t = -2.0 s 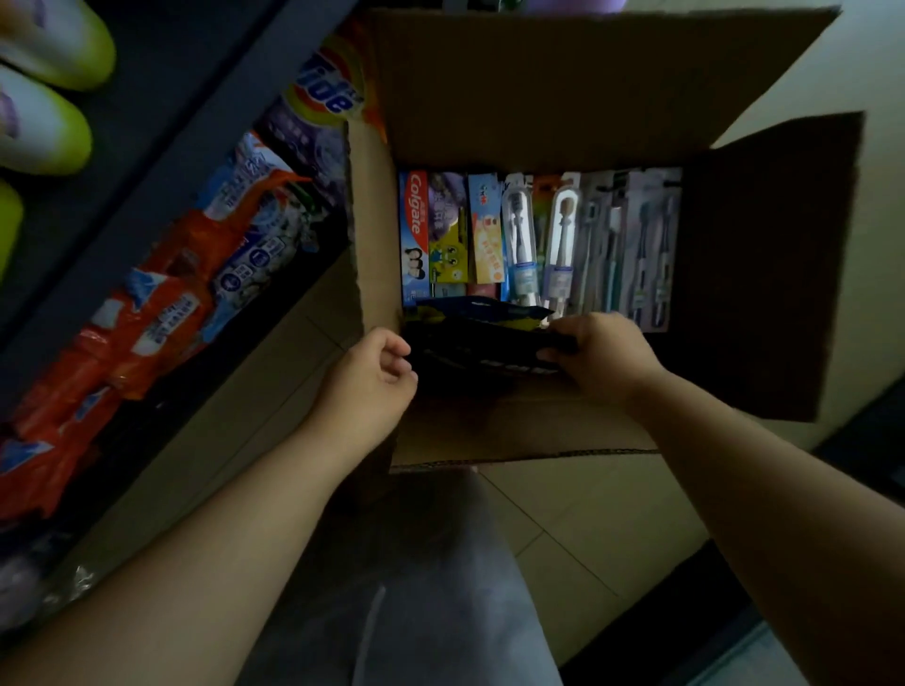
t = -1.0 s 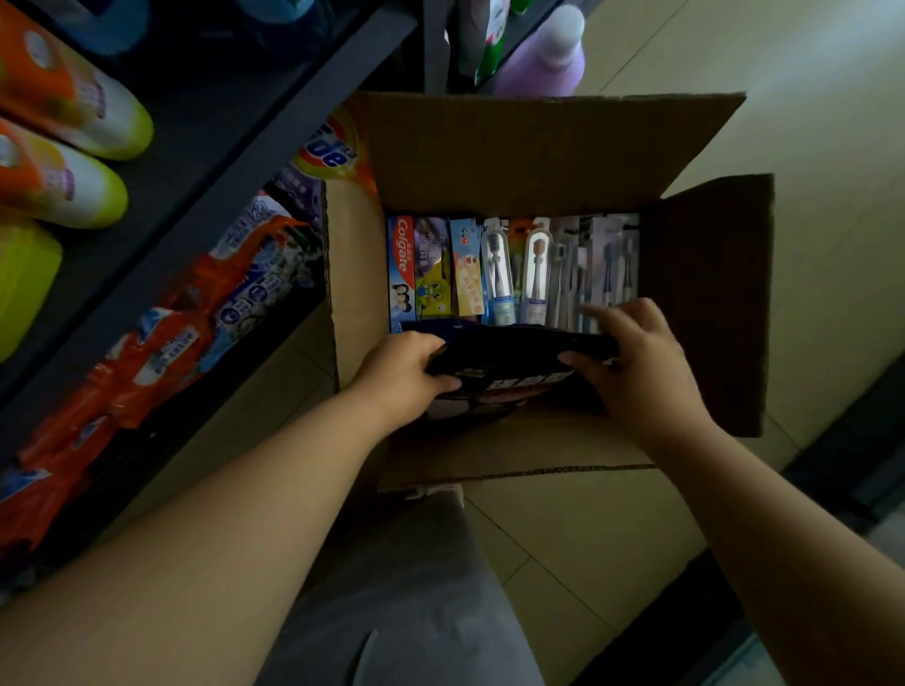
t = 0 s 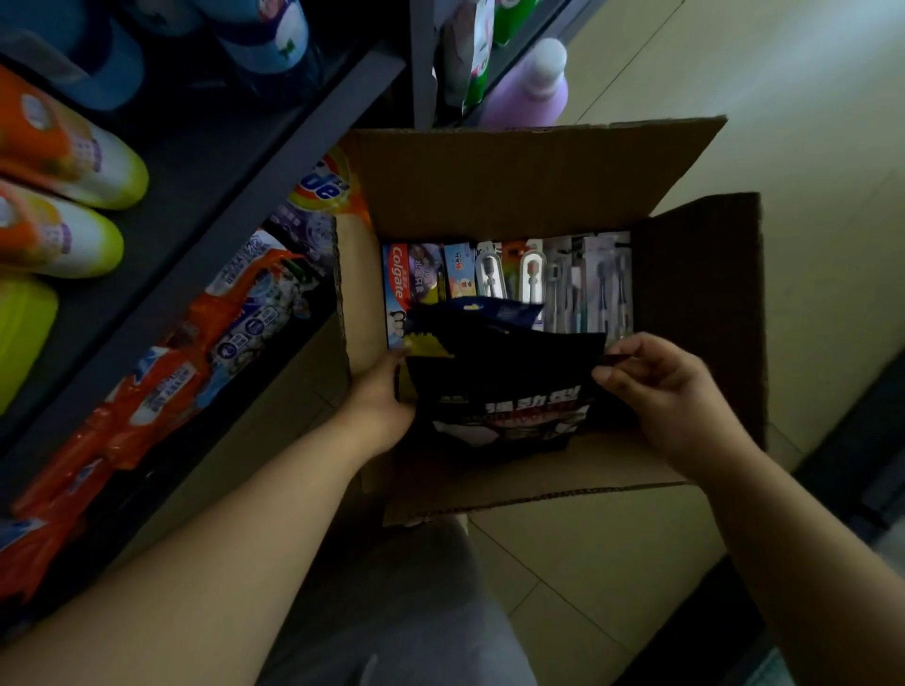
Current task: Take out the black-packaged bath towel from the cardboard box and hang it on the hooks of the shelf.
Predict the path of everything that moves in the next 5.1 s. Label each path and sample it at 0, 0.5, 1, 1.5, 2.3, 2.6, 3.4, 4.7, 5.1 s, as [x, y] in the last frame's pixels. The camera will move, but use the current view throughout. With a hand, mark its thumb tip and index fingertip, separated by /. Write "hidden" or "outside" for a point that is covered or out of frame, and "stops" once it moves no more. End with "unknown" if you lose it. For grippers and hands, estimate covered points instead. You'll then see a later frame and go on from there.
black bath towel pack: [506, 403] [782, 353] hidden hidden hidden hidden hidden hidden hidden
left hand: [420, 405]/[416, 348] [497, 455]/[387, 103] unknown

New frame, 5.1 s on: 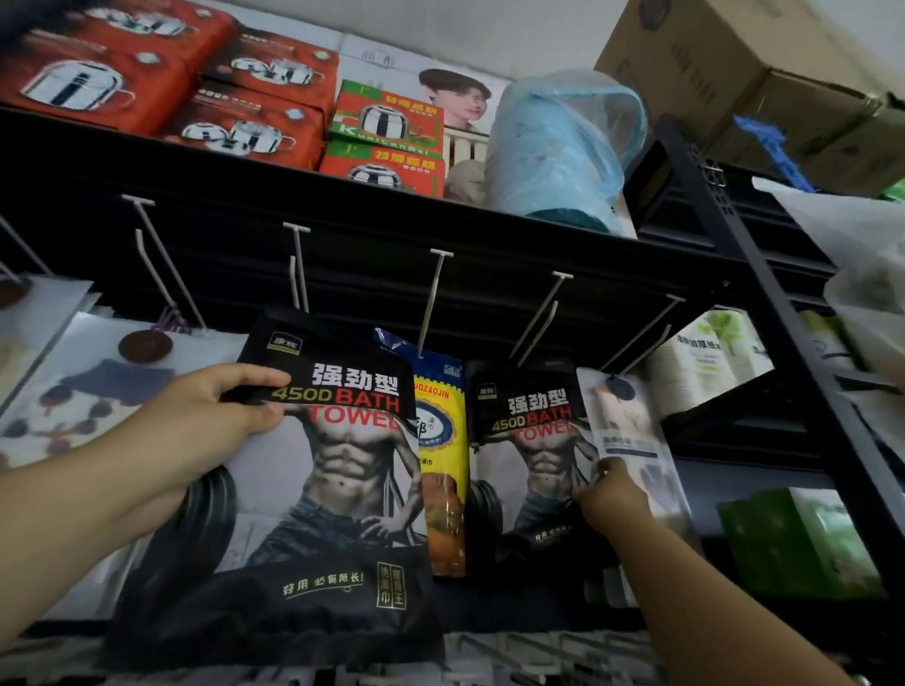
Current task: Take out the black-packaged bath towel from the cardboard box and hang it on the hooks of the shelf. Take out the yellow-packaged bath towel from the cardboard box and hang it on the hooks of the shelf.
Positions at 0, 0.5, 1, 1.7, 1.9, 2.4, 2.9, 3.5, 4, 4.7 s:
black bath towel pack: [526, 460] [550, 558] [550, 558] [550, 558] [550, 558] hidden hidden hidden hidden hidden
black bath towel pack: [304, 488] [439, 497] [565, 414] [560, 420] [567, 412] [545, 441] [523, 462] outside stops
left hand: [282, 403]/[294, 374] [387, 416]/[393, 385] [365, 447]/[380, 429] [343, 469]/[352, 450] [339, 465]/[348, 446] [335, 468]/[344, 449] [321, 466]/[334, 452] outside unknown
right hand: [572, 486]/[593, 476] [500, 496]/[492, 519] [608, 423]/[602, 434] [599, 436]/[594, 448] [605, 426]/[603, 441] [575, 445]/[589, 457] [572, 481]/[584, 454] outside unknown

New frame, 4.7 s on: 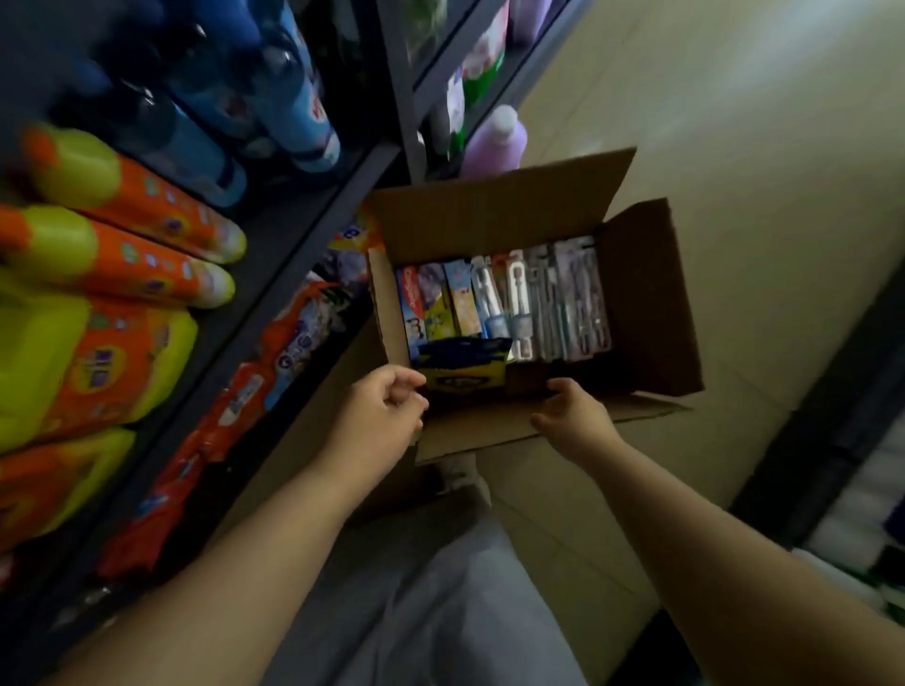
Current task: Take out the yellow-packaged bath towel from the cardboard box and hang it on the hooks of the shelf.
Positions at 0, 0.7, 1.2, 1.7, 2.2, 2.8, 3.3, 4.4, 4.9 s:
yellow bath towel pack: [461, 368] [453, 369] [539, 244] hidden hidden hidden hidden hidden hidden
left hand: [418, 392]/[429, 379] [408, 362]/[416, 353] [419, 327]/[373, 238] unknown
right hand: [528, 416]/[545, 382] [489, 362]/[488, 359] [642, 210]/[619, 192] unknown

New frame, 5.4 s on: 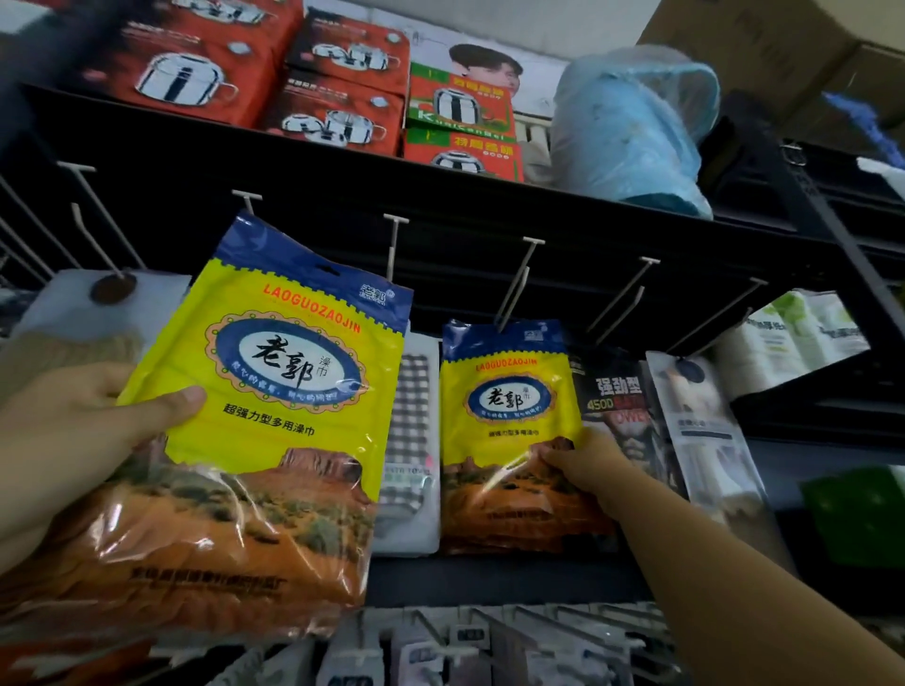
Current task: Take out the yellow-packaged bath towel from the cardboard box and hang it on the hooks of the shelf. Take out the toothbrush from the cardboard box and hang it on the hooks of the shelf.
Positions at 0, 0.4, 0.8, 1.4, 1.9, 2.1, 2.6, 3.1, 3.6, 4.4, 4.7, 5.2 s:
yellow bath towel pack: [512, 431] [504, 530] [504, 530] [504, 530] [504, 530] hidden hidden hidden hidden hidden hidden hidden
yellow bath towel pack: [254, 431] [311, 436] [449, 423] [512, 372] [503, 419] [504, 428] [513, 428] stops
left hand: [186, 421]/[182, 433] [265, 397]/[271, 433] [386, 410]/[389, 429] [285, 431]/[284, 424] [270, 434]/[275, 427] [235, 432]/[247, 425] [282, 473]/[287, 471] outside unknown
right hand: [530, 447]/[552, 453] [529, 432]/[558, 418] [507, 461]/[498, 462] [551, 402]/[565, 413] [535, 426]/[555, 433] [538, 439]/[553, 453] [603, 465]/[623, 438] outside unknown

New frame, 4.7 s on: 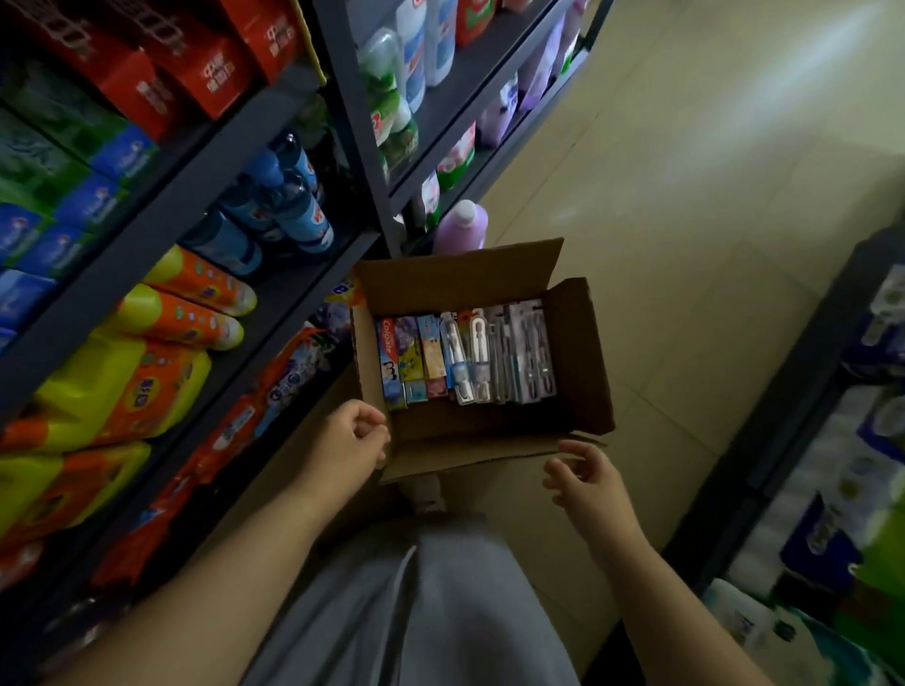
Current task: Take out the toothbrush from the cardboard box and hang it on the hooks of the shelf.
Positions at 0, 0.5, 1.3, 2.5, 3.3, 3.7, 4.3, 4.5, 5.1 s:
toothbrush in clear case with purple label: [479, 354] [479, 354] [475, 354] [452, 355] [327, 343] hidden hidden hidden hidden
toothbrush in clear case with blue label: [455, 358] [455, 358] [455, 358] [433, 354] [189, 379] hidden hidden hidden hidden
left hand: [386, 426]/[390, 420] [408, 403]/[412, 397] [419, 396]/[421, 390] [446, 372]/[444, 360] outside/[111, 340] unknown
right hand: [548, 461]/[554, 442] [497, 416]/[505, 409] [452, 390]/[490, 378] [436, 395]/[451, 371] [276, 481]/[313, 361] unknown

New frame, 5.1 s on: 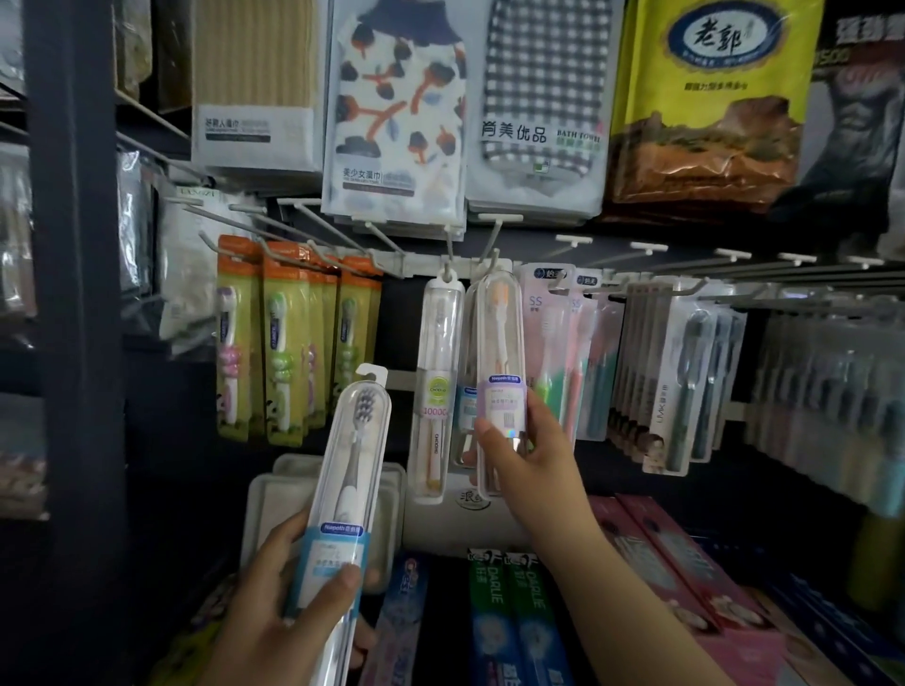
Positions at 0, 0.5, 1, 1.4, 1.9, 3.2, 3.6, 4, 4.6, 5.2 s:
toothbrush in clear case with blue label: [341, 526] [348, 522] [351, 521] [362, 527] [351, 525] [495, 393] [492, 391] [488, 370] hidden hidden
left hand: [414, 630]/[361, 505] [402, 621]/[371, 507] [416, 578]/[367, 496] [397, 573]/[361, 506] [371, 603]/[363, 494] [378, 540]/[390, 522] [369, 542]/[381, 526] [370, 554]/[382, 545] outside outside
right hand: [480, 421]/[489, 396] [489, 429]/[502, 386] [492, 442]/[521, 384] [496, 452]/[519, 391] [476, 435]/[492, 390] [480, 380]/[500, 345] [476, 371]/[494, 346] [473, 393]/[497, 364] outside unknown

